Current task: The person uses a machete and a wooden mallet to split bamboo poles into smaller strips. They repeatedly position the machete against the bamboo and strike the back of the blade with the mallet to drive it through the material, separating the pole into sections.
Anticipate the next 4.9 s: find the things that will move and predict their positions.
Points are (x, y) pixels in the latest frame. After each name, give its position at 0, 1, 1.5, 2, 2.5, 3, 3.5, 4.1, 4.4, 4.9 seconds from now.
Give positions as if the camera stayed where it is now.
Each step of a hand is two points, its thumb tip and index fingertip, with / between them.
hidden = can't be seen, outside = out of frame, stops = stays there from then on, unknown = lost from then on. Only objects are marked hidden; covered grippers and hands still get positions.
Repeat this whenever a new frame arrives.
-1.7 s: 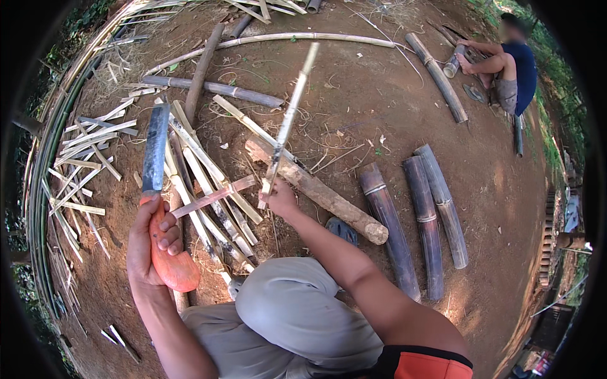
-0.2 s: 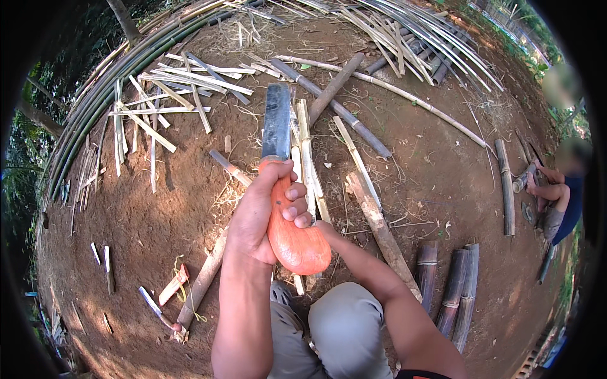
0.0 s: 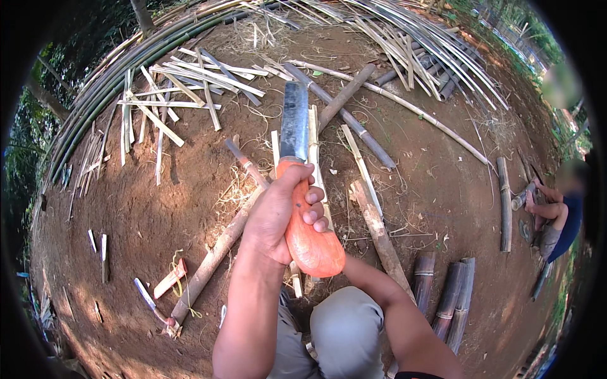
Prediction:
machete with orange handle: (293, 166) (294, 154) (303, 166) (327, 173) (341, 174) (356, 184) (363, 199) (243, 184) (232, 193) (274, 189)
thick dark bamboo section: (423, 282) (423, 282) (423, 282) (423, 282) (415, 315) (450, 309) (516, 234) (439, 205) (427, 154) (387, 141)
reddish-brown bamboo strip: (261, 177) (313, 192) stops
left hand: (307, 164)/(309, 177) (313, 149)/(310, 160) (313, 148)/(310, 156) (334, 163)/(337, 179) (336, 173)/(339, 189) (360, 183)/(355, 200) (373, 207)/(358, 218) (266, 191)/(258, 201) (254, 198)/(246, 205) (268, 187)/(291, 209)
right hand: (306, 239)/(316, 235) (483, 314)/(493, 278) unknown

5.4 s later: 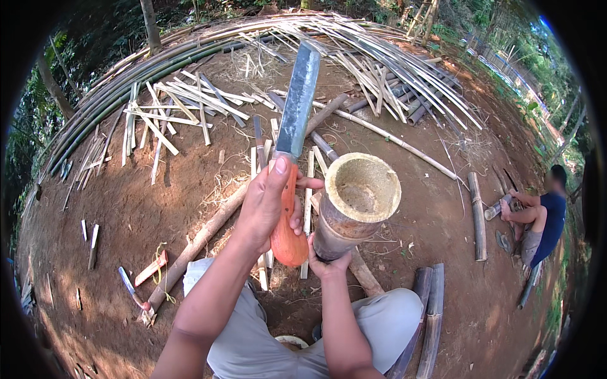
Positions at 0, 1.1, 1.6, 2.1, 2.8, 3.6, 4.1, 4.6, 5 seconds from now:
machete with orange handle: (285, 157) (362, 123) (332, 102) (304, 144) (306, 134) (324, 143) (322, 140) (330, 141) (344, 150)
thick dark bamboo section: (346, 216) (364, 200) (357, 177) (349, 178) (347, 176) (351, 187) stops
wooden log mallet: (364, 275) hidden hidden hidden hidden (356, 258) (408, 224) hidden (479, 186)
left hand: (278, 153)/(297, 178) (381, 149)/(366, 149) (345, 109)/(331, 135) (316, 148)/(284, 183) (321, 144)/(277, 177) (341, 158)/(294, 187) (341, 154)/(295, 185) (349, 158)/(299, 188) (351, 171)/(311, 191)
right hand: (347, 237)/(328, 227) (340, 211)/(384, 186) (338, 183)/(384, 161) (332, 182)/(380, 158) (331, 187)/(375, 156) (358, 279)/(368, 274) (398, 275)/(409, 266) unknown

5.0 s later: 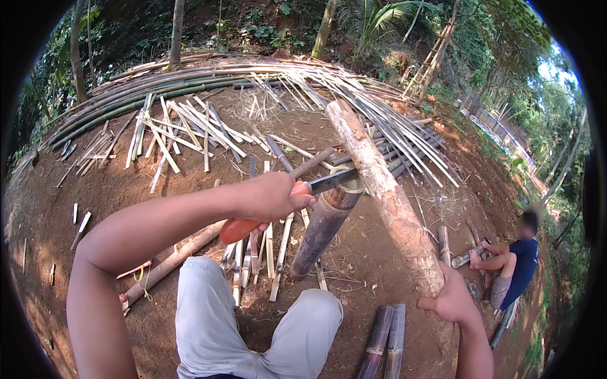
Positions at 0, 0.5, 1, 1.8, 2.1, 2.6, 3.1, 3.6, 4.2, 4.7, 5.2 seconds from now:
machete with orange handle: (308, 189) (306, 189) (293, 191) (293, 191) (290, 182) (279, 187) (285, 196) (296, 199) (288, 200) (289, 202) (283, 204)
wooden log mallet: (398, 216) (528, 240) (403, 197) (411, 190) (512, 234) (418, 173) (373, 207) (467, 174) (387, 181) (483, 202) (494, 265)
left hand: (311, 201)/(285, 211) (309, 203)/(281, 210) (293, 206)/(270, 212) (292, 210)/(266, 208) (289, 200)/(262, 205) (272, 210)/(252, 202) (282, 216)/(262, 212) (287, 219)/(271, 216) (281, 220)/(263, 217) (287, 221)/(269, 220) (277, 221)/(260, 220)
right hand: (417, 300)/(424, 265) (556, 226)/(565, 209) (421, 300)/(437, 265) (420, 292)/(437, 257) (544, 231)/(544, 211) (408, 282)/(424, 250) (413, 280)/(422, 244) (412, 272)/(433, 243) (396, 295)/(408, 261) (413, 281)/(436, 252) (481, 266)/(508, 226)

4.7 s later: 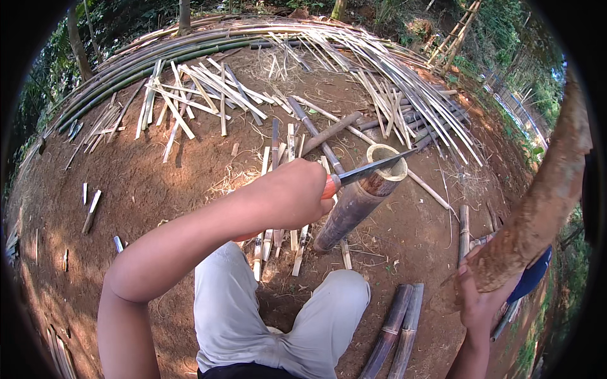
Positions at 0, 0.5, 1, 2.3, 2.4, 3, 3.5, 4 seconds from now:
machete with orange handle: (337, 181) (329, 183) (338, 186) (334, 184) (334, 184) (329, 187) (311, 189) (315, 191)
wooden log mallet: (541, 213) (540, 286) (413, 195) (475, 167) (497, 169) (478, 167) (493, 174) (435, 188)
left hand: (334, 206)/(312, 201) (323, 204)/(300, 201) (328, 205)/(310, 206) (324, 204)/(308, 203) (326, 204)/(309, 203) (318, 205)/(305, 205) (299, 210)/(291, 210) (303, 208)/(289, 204)
right hand: (462, 284)/(488, 254) (532, 286)/(557, 247) (439, 306)/(453, 271) (441, 297)/(461, 260) (448, 297)/(473, 261) (427, 295)/(454, 255) (454, 271)/(480, 241) (441, 275)/(452, 245)

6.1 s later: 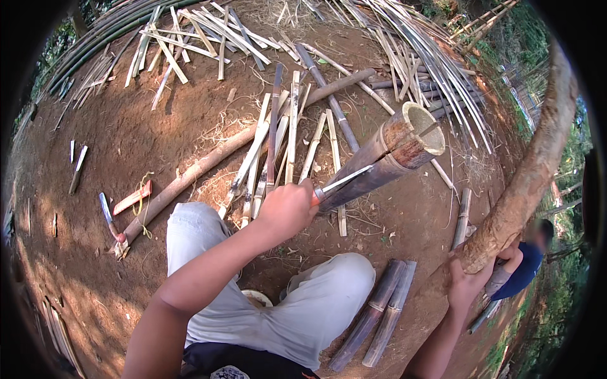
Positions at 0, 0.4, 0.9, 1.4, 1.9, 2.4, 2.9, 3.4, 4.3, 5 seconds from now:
machete with orange handle: (319, 194) (309, 194) (281, 178) (305, 154) (315, 164) (320, 170) (312, 174) (305, 175) (305, 190) (300, 200)
thick dark bamboo section: (375, 166) (370, 159) (339, 140) (373, 146) (380, 159) (381, 162) (382, 160) (381, 157) (385, 162) (383, 163)
wooden log mallet: (522, 194) (415, 184) (386, 137) (492, 265) (439, 186) (412, 181) (395, 208) (476, 234) (376, 211) (369, 216)
left hand: (313, 206)/(300, 199) (306, 209)/(294, 202) (287, 188)/(280, 185) (301, 166)/(295, 165) (304, 174)/(299, 171) (307, 177)/(299, 177) (302, 180)/(292, 180) (295, 179)/(285, 180) (300, 194)/(293, 194) (296, 207)/(290, 207)
right hand: (450, 259)/(476, 235) (400, 252)/(421, 230) (382, 207)/(407, 190) (453, 245)/(472, 242) (401, 236)/(416, 225) (398, 242)/(413, 224) (378, 250)/(393, 233) (426, 237)/(450, 228) (360, 238)/(376, 227) (356, 247)/(374, 238)

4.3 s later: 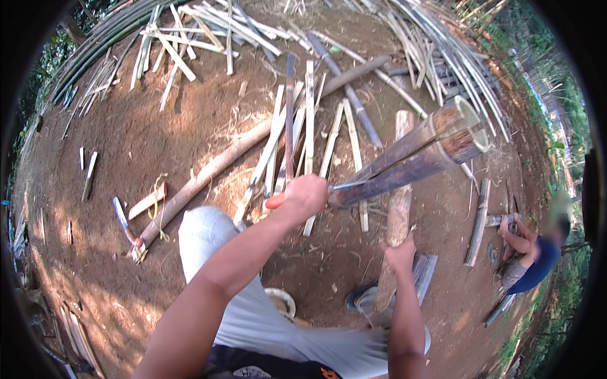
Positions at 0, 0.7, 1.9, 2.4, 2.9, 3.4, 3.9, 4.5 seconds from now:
machete with orange handle: (327, 189) (322, 199) (306, 192) (322, 196) (322, 197) (325, 197) (324, 200) (323, 203)
thick dark bamboo section: (410, 159) (407, 160) (366, 132) (401, 151) (402, 153) (406, 153) (408, 150) (411, 152)
wooden log mallet: (399, 208) (392, 213) (454, 178) (436, 181) (385, 216) (463, 209) (347, 195) (349, 195)
left hand: (322, 195)/(314, 194) (318, 206)/(311, 206) (304, 198)/(294, 199) (314, 204)/(313, 205) (317, 202)/(315, 203) (314, 210)/(310, 200) (303, 216)/(296, 209) (301, 216)/(299, 215)
right hand: (383, 237)/(399, 225) (379, 245)/(397, 235) (405, 211)/(429, 203) (409, 218)/(428, 204) (373, 238)/(384, 230) (404, 239)/(426, 234) (348, 245)/(367, 230) (354, 244)/(373, 228)

